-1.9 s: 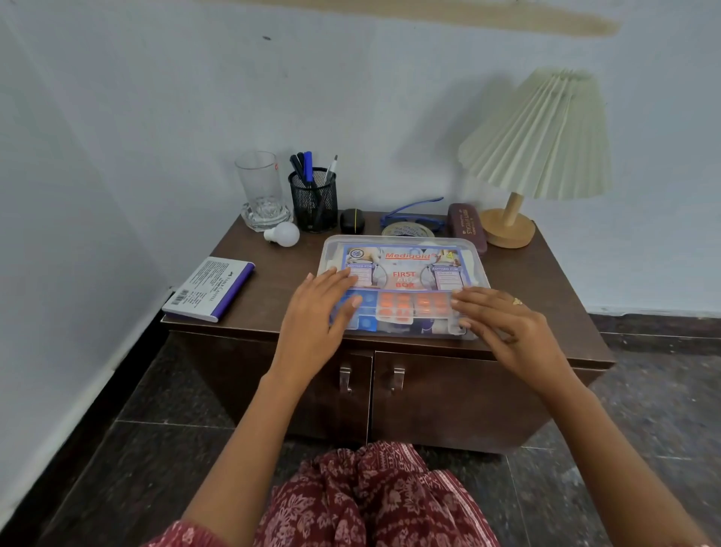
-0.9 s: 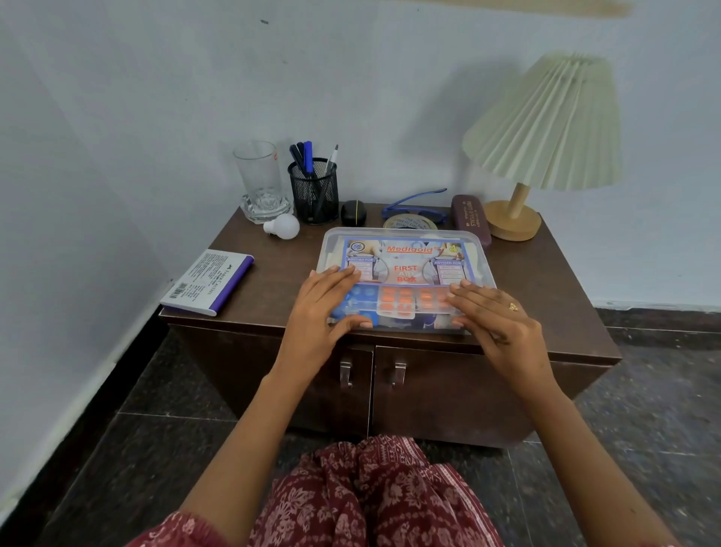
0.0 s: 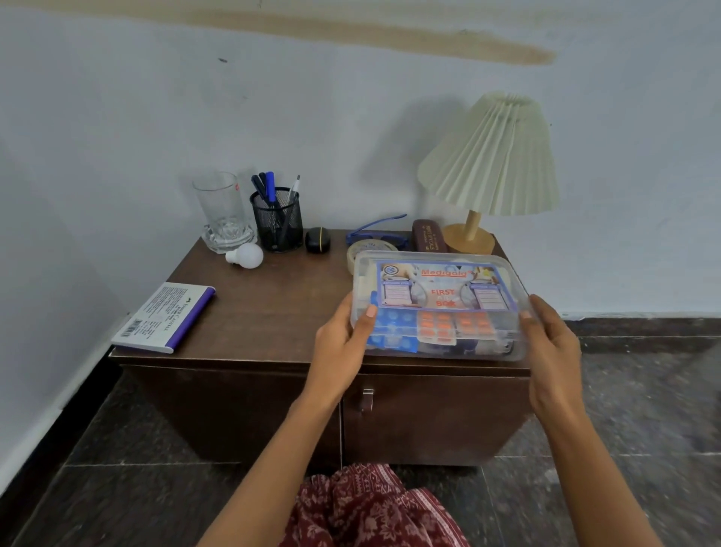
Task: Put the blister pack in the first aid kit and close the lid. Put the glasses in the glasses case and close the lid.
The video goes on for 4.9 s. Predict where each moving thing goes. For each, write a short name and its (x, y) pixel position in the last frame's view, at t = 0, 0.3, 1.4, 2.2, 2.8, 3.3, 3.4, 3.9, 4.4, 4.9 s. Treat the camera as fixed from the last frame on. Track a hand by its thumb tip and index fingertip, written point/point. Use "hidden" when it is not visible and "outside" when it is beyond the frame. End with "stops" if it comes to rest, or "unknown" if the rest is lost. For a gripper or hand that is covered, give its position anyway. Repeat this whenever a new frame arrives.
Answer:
clear plastic first aid box: (439, 305) (467, 307) stops
maroon glasses case: (428, 237) (428, 237) (428, 237) (422, 227) (415, 209) (331, 233) (311, 255) (293, 299) (299, 292) (302, 290)
left hand: (375, 307)/(373, 284) (407, 311)/(404, 287) (400, 231)/(404, 225) (410, 235)/(416, 237) (398, 216)/(408, 209) (325, 243)/(301, 218) (311, 268)/(283, 231) (287, 312)/(260, 272) (286, 316)/(253, 273) (289, 316)/(264, 278)
right hand: (524, 313)/(534, 294) (550, 314)/(556, 297) (434, 241)/(429, 239) (423, 234)/(425, 225) (400, 226)/(417, 204) (336, 254)/(335, 214) (320, 274)/(312, 235) (310, 310)/(292, 278) (317, 258)/(310, 250) (325, 249)/(327, 236)

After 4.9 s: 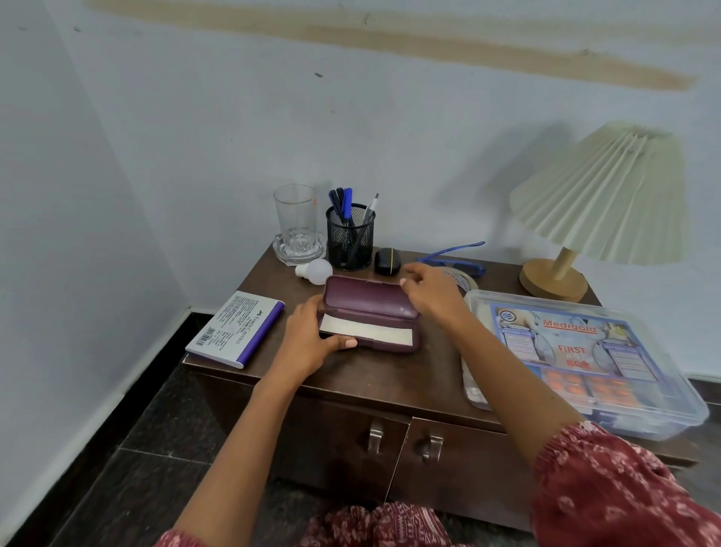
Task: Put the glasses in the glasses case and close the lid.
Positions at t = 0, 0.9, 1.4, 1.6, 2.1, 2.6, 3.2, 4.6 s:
blue-framed glasses: (453, 264) (453, 264) (455, 261) (454, 246) (427, 231) (412, 255) (375, 279) (365, 324)
left hand: (358, 343)/(334, 298) (433, 254)/(435, 241) (429, 257)/(432, 254) (432, 241)/(436, 240) (396, 227)/(400, 214) (383, 251)/(375, 228) (344, 264)/(351, 272) (348, 347)/(329, 289)
right hand: (404, 277)/(404, 261) (483, 263)/(479, 263) (476, 261)/(473, 262) (475, 248)/(467, 246) (449, 210)/(447, 217) (437, 247)/(438, 234) (402, 291)/(394, 264) (379, 314)/(372, 306)

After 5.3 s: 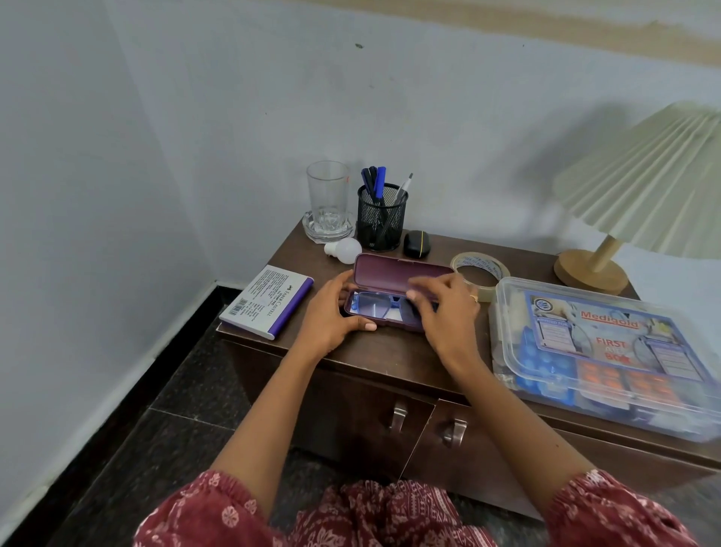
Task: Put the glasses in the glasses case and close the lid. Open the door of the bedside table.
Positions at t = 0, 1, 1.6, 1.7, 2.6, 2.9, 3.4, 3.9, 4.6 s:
left hand: (375, 327)/(358, 269) (374, 320)/(351, 273) (380, 320)/(374, 281) (381, 313)/(372, 282) (392, 319)/(366, 275) (377, 301)/(348, 262) (370, 309)/(338, 267) (368, 307)/(336, 264) (395, 425)/(374, 398)
right hand: (413, 288)/(412, 276) (446, 293)/(444, 288) (417, 311)/(414, 285) (418, 312)/(414, 285) (419, 309)/(422, 280) (430, 316)/(441, 280) (405, 325)/(445, 287) (406, 329)/(431, 285) (439, 438)/(460, 408)

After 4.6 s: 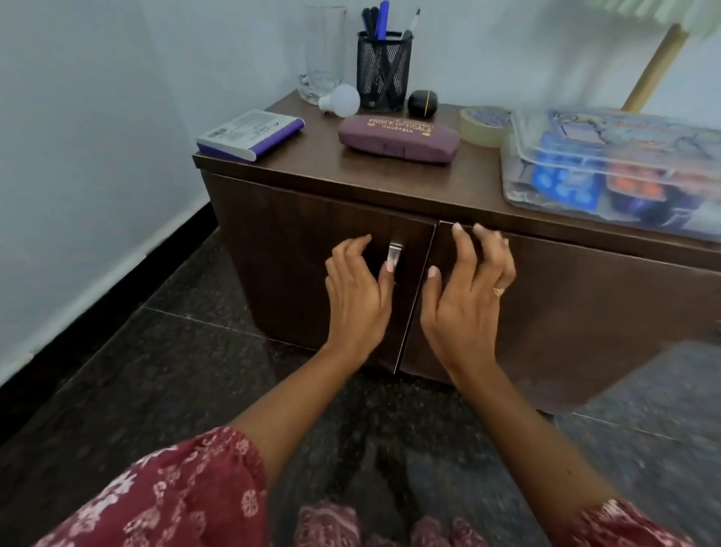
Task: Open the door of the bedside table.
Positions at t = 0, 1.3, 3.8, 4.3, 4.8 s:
brown wooden cabinet door: (315, 276) (288, 309) hidden hidden (176, 308)
brown wooden cabinet door: (552, 316) (582, 401) outside outside outside
left hand: (390, 261)/(368, 238) (372, 353)/(328, 354) unknown
right hand: (439, 264)/(464, 226) (419, 382)/(491, 370) outside outside outside

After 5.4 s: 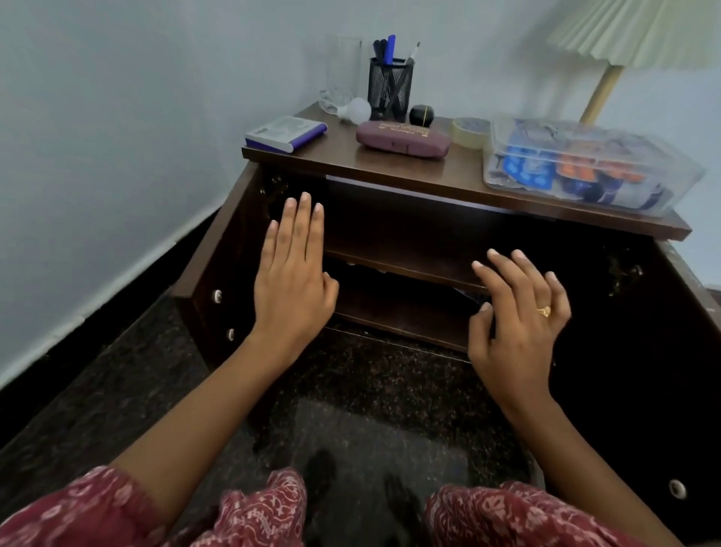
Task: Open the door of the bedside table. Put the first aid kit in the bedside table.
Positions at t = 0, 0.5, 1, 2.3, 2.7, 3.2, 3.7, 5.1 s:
clear plastic first aid box: (588, 165) (588, 165) (588, 165) hidden (447, 272) (402, 259) (380, 239) (350, 214)
left hand: (323, 268)/(312, 201) (332, 191)/(306, 136) (373, 126)/(360, 99) unknown
right hand: (488, 300)/(483, 260) (424, 199)/(414, 161) (422, 126)/(418, 90) unknown

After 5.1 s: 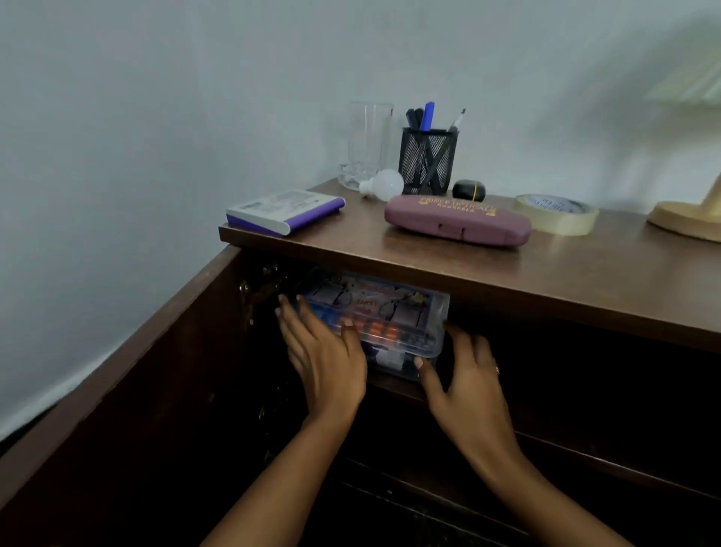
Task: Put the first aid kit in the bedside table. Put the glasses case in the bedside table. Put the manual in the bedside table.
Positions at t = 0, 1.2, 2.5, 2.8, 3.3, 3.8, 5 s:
maroon glasses case: (456, 220) (462, 216) (497, 415) (491, 457) (494, 361) (486, 358) (479, 374)
left hand: (346, 319)/(295, 292) (440, 206)/(375, 192) (478, 367)/(466, 316) (480, 439)/(459, 389) (480, 358)/(476, 337) (465, 359)/(468, 334) (287, 151)/(279, 143)
right hand: (418, 358)/(442, 317) (487, 168)/(473, 183) (485, 407)/(468, 368) (486, 460)/(470, 413) (483, 366)/(481, 340) (468, 353)/(466, 344) (372, 188)/(339, 174)

